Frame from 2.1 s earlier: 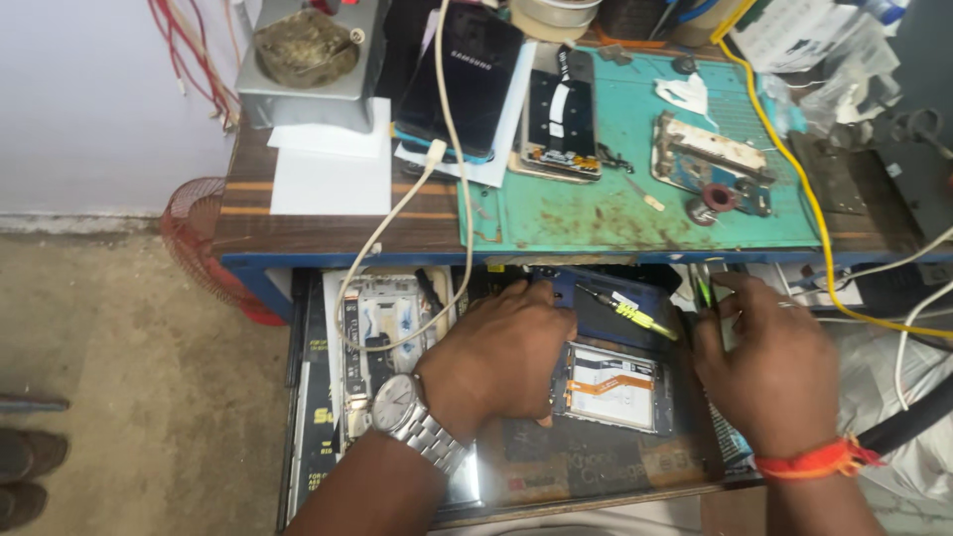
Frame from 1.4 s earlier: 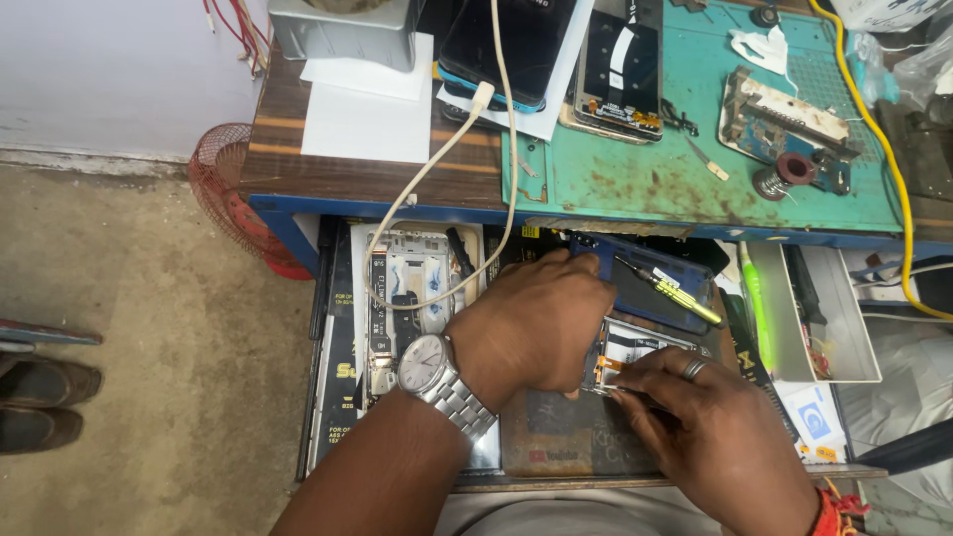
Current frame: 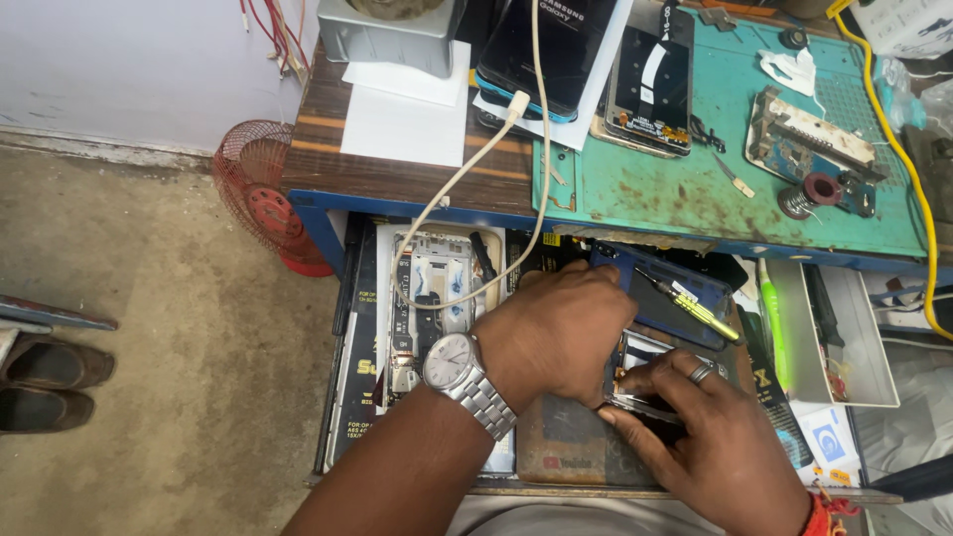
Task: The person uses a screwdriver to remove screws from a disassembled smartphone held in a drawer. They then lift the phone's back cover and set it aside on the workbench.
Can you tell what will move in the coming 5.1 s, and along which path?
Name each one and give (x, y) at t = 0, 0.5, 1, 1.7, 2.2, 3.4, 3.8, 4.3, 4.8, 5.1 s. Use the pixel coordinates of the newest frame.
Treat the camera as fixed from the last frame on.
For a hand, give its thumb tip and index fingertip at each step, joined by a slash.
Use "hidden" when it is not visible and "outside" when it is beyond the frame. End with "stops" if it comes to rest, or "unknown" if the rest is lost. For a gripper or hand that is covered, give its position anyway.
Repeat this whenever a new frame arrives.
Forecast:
opened smartphone with white battery and orange flex cable: (658, 375) (653, 370) (655, 369) (623, 379) (614, 380) (623, 377) (613, 384) stops
black metal tweezers: (643, 406) (642, 403) (643, 412) hidden hidden (645, 434) (633, 416) (620, 434) (644, 441) (643, 442)
left hand: (591, 404)/(592, 346) (581, 410)/(601, 341) (582, 411)/(600, 342) (560, 379)/(611, 329) (556, 379)/(605, 334) (559, 392)/(597, 339) (558, 388)/(598, 334) (563, 383)/(599, 340) (567, 402)/(594, 337) (570, 404)/(601, 338)
right hand: (611, 420)/(632, 390) (611, 411)/(626, 376) (608, 405)/(626, 383) (623, 386)/(613, 364) (617, 395)/(602, 368) (598, 408)/(603, 372) (596, 406)/(602, 361) (617, 410)/(597, 359) (618, 401)/(612, 354) (618, 397)/(613, 358)

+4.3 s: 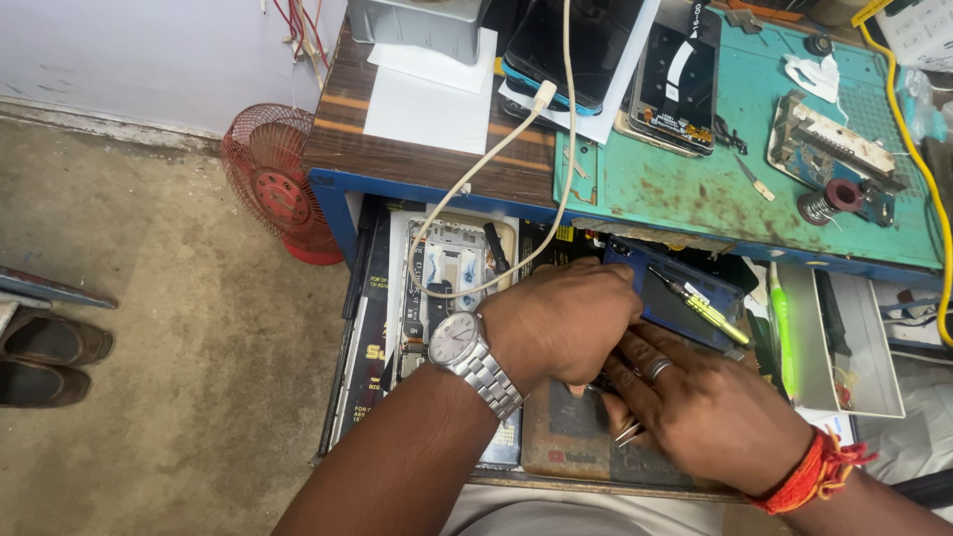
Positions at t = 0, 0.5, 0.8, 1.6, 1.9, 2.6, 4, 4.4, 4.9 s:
opened smartphone with white battery and orange flex cable: (622, 384) (629, 384) (629, 383) (662, 401) (664, 408) (659, 408) (660, 415) (641, 390) (641, 392)
black metal tweezers: (628, 433) (653, 441) (652, 442) (694, 396) (695, 392) (678, 408) (691, 407) hidden hidden
left hand: (573, 380)/(611, 338) (577, 400)/(606, 335) (579, 401)/(613, 336) (585, 391)/(609, 339) (582, 387)/(620, 336) (582, 380)/(615, 340) (581, 399)/(608, 349) (572, 401)/(627, 319) (574, 399)/(630, 321)
right hand: (626, 410)/(607, 358) (627, 401)/(623, 353) (627, 397)/(624, 357) (637, 396)/(631, 350) (650, 386)/(627, 354) (675, 384)/(621, 351) (636, 388)/(627, 353) (601, 410)/(622, 356) (610, 409)/(627, 360)

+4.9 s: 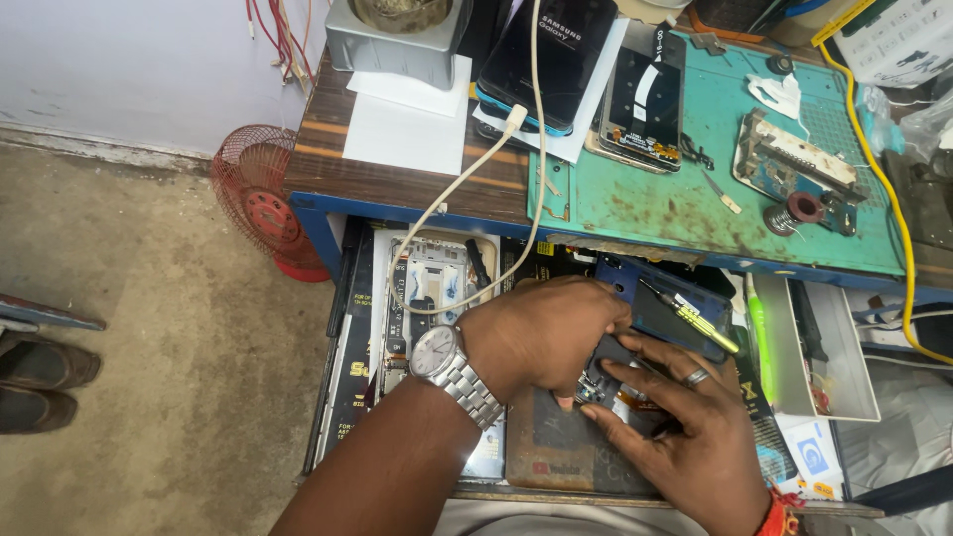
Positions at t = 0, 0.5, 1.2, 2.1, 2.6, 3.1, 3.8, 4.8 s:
opened smartphone with white battery and orange flex cable: (625, 399) (640, 407) (639, 403) (628, 401) (614, 411) (612, 415) (624, 407) (616, 418)
small black motherboard cover: (610, 357) (678, 309) (667, 304) (633, 284) stops
left hand: (560, 408)/(613, 329) (563, 407)/(596, 334) (558, 416)/(581, 338) (553, 419)/(577, 334) (550, 422)/(571, 353) (554, 423)/(570, 356) (555, 418)/(574, 346) (547, 421)/(551, 362)
right hand: (596, 417)/(610, 367) (671, 364)/(682, 320) (649, 337)/(663, 286) (648, 366)/(655, 345) (600, 384)/(609, 353) (604, 385)/(601, 366) (611, 375)/(599, 354) (592, 375)/(596, 355)

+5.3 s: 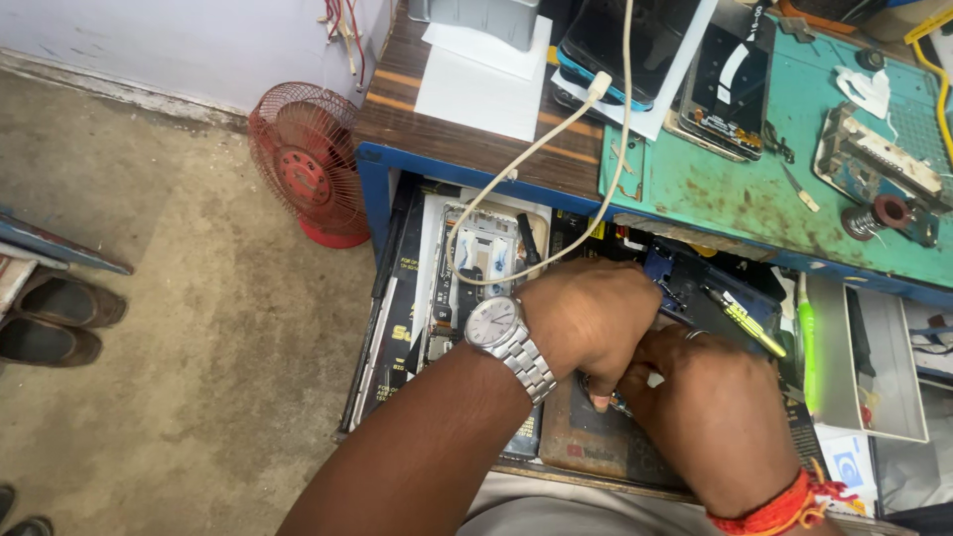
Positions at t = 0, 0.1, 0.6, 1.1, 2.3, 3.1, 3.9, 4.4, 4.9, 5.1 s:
opened smartphone with white battery and orange flex cable: (643, 396) (646, 394) (666, 408) (678, 402) (653, 388) (680, 403) (680, 399) (695, 405) stops
yellow-green precision screwdriver: (746, 323) (746, 323) (746, 323) (746, 323) (746, 323) (746, 323) (746, 323) (764, 324) (814, 418) (820, 392)
black metal tweezers: hidden hidden (703, 370) (746, 366) (661, 381) (796, 406) (779, 392) (774, 389) (774, 389) hidden
left hand: (590, 405)/(602, 349) (592, 404)/(601, 350) (589, 409)/(618, 335) (594, 404)/(637, 326) (594, 405)/(634, 335) (596, 400)/(625, 336) (636, 431)/(655, 346) (691, 453)/(707, 363) (674, 440)/(687, 356) (680, 443)/(695, 351)
right hand: (620, 369)/(639, 365) (619, 371)/(640, 365) (681, 366)/(692, 343) (724, 362)/(723, 344) (657, 415)/(648, 389) (762, 398)/(759, 374) (755, 389)/(766, 369) (781, 359)/(788, 342) (840, 423)/(867, 382) (788, 412)/(852, 346)

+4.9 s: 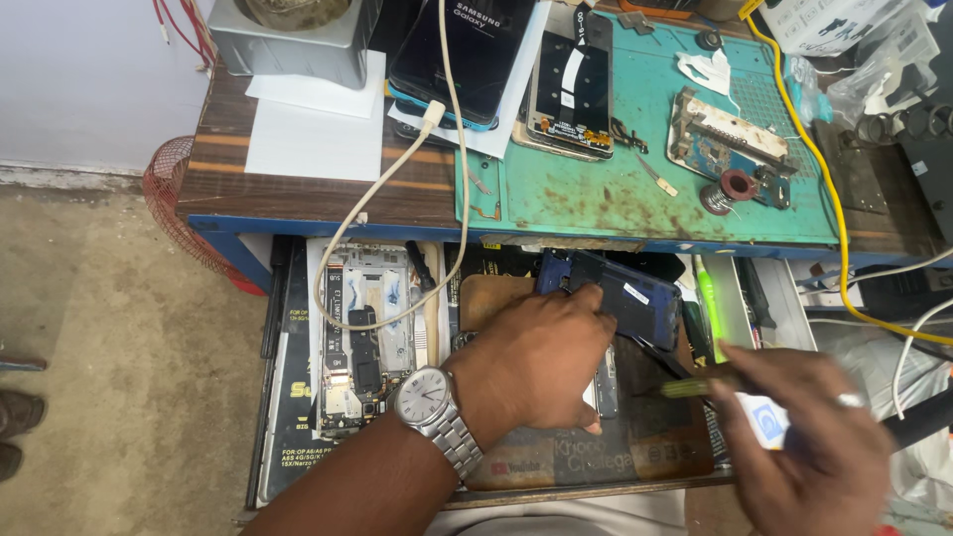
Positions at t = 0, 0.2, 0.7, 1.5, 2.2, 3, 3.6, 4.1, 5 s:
opened smartphone with white battery and orange flex cable: (593, 387) (594, 388) (593, 389) (592, 386) (593, 385) (562, 392) stops
yellow-green precision screwdriver: (682, 389) (680, 362) (663, 337) (650, 333) (646, 325) (649, 328) (653, 330) (646, 331) (644, 330)
left hand: (583, 432)/(584, 346) (587, 434)/(589, 340) (588, 440)/(588, 337) (589, 440)/(588, 346) (598, 435)/(590, 343) (576, 352)/(583, 346) (571, 358)/(585, 352) (582, 359)/(590, 355) (579, 359)/(584, 356)
right hand: (719, 383)/(730, 340) (673, 383)/(708, 310) (656, 349)/(708, 288) (638, 331)/(673, 281) (652, 329)/(681, 285) (645, 336)/(683, 276) (660, 336)/(685, 286) (658, 330)/(682, 283) (649, 335)/(675, 290)

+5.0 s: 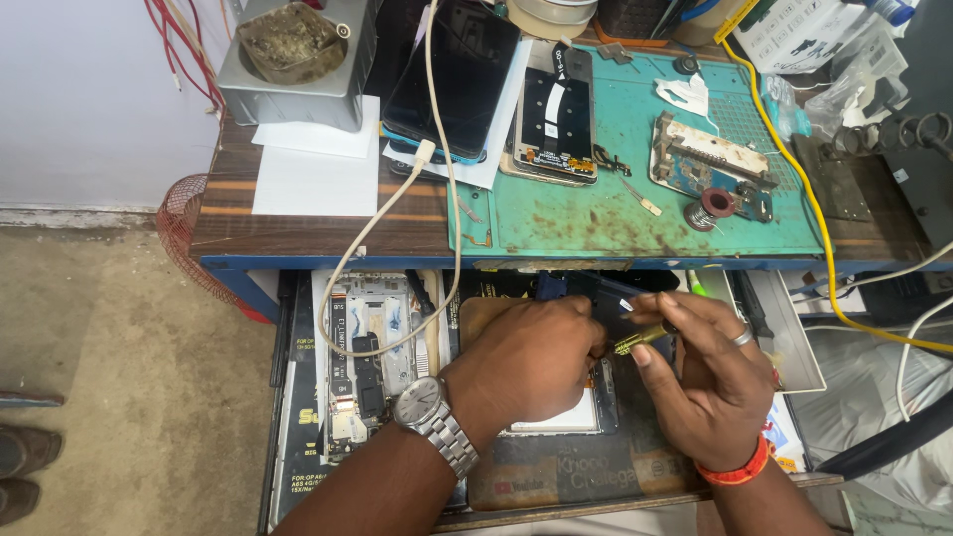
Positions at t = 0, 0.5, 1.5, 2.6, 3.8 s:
yellow-green precision screwdriver: (636, 339) (634, 343) (641, 339) (652, 352) (640, 351)
left hand: (577, 371)/(582, 367) (577, 370)/(578, 370) (578, 376)/(582, 366) (577, 340)/(581, 324) (580, 369)/(583, 359)

